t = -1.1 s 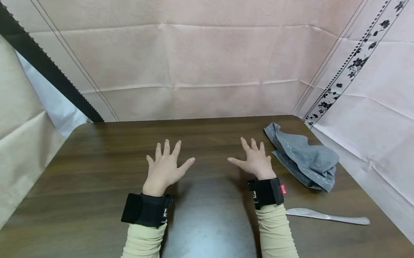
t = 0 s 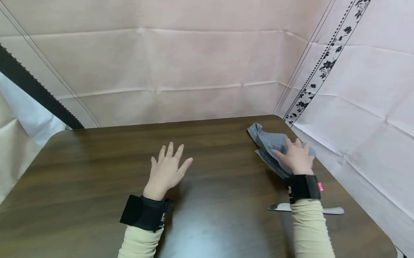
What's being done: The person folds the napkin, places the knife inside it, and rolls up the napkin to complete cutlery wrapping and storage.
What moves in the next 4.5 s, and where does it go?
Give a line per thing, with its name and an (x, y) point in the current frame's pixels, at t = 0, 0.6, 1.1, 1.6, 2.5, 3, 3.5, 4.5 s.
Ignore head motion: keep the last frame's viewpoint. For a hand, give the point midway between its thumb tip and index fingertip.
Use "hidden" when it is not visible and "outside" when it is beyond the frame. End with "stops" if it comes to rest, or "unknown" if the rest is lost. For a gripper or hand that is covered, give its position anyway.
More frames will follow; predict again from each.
gray-blue cloth napkin: (274, 149) (274, 149) (273, 148) (269, 149) (197, 144) (175, 146) (177, 172) (180, 164)
right hand: (277, 145) (284, 145) (275, 154) (282, 146) (212, 140) (183, 140) (188, 137) (202, 162)

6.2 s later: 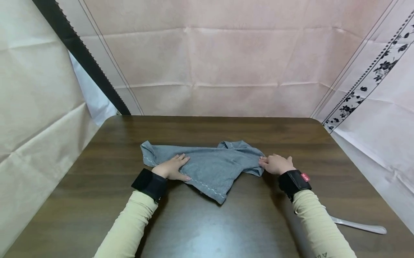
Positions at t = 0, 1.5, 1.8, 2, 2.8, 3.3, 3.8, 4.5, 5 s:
gray-blue cloth napkin: (208, 166) (207, 166) (207, 167) (207, 168) (215, 172) (213, 172) (213, 173) (214, 174) (215, 180)
left hand: (188, 168) (209, 212) (208, 213) (206, 215) (198, 219) (192, 223) (195, 218) (196, 222) (189, 199)
right hand: (257, 161) (242, 144) (225, 144) (233, 139) (274, 140) unknown

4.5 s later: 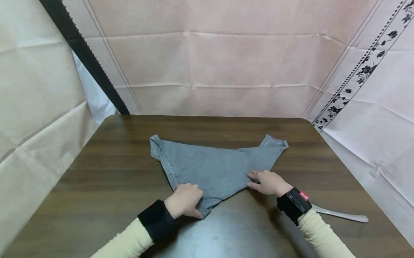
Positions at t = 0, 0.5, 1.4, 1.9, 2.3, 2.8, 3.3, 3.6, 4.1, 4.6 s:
gray-blue cloth napkin: (213, 168) (214, 173) (211, 169) (211, 168) (219, 167) (222, 170) (223, 174) (223, 174) (220, 165) (219, 154)
left hand: (197, 211) (190, 191) (180, 200) (181, 192) (182, 185) (182, 186) (196, 195) (196, 200) (196, 182) (206, 189)
right hand: (245, 179) (265, 156) (283, 156) (288, 161) unknown

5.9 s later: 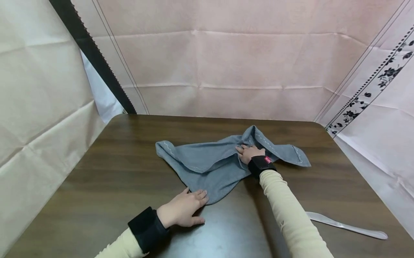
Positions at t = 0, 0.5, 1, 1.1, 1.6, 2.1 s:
gray-blue cloth napkin: (221, 162) (221, 167) (218, 167) (218, 167) (209, 172) (207, 166)
left hand: (206, 211) (200, 225) (199, 225) (199, 225) (194, 228) (192, 223)

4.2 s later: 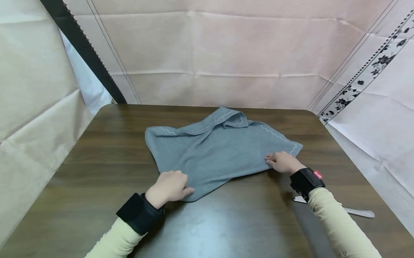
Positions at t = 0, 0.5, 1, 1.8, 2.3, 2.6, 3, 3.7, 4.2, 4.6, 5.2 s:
gray-blue cloth napkin: (217, 150) (225, 153) (227, 148) (227, 143) (230, 143) (230, 145) (226, 147) (223, 160) (222, 163) (226, 162) (223, 165)
left hand: (185, 193) (175, 181) (176, 170) (206, 174) (201, 147) (201, 149) (203, 181) (188, 221) unknown
right hand: (264, 161) (270, 182) (267, 183) (260, 160) (256, 158) (255, 162) (256, 154) (251, 152) (253, 158) unknown

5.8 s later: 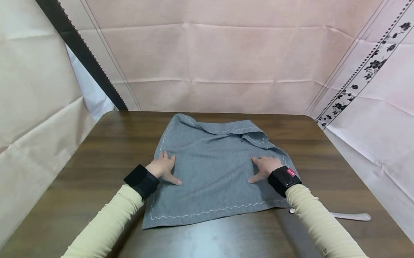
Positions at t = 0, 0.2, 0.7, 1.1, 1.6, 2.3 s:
silver table knife: (334, 215) (334, 215) (312, 215) (297, 216) (334, 222) hidden
right hand: (249, 168) (237, 156) (251, 136) (257, 137) (257, 145) (228, 132)

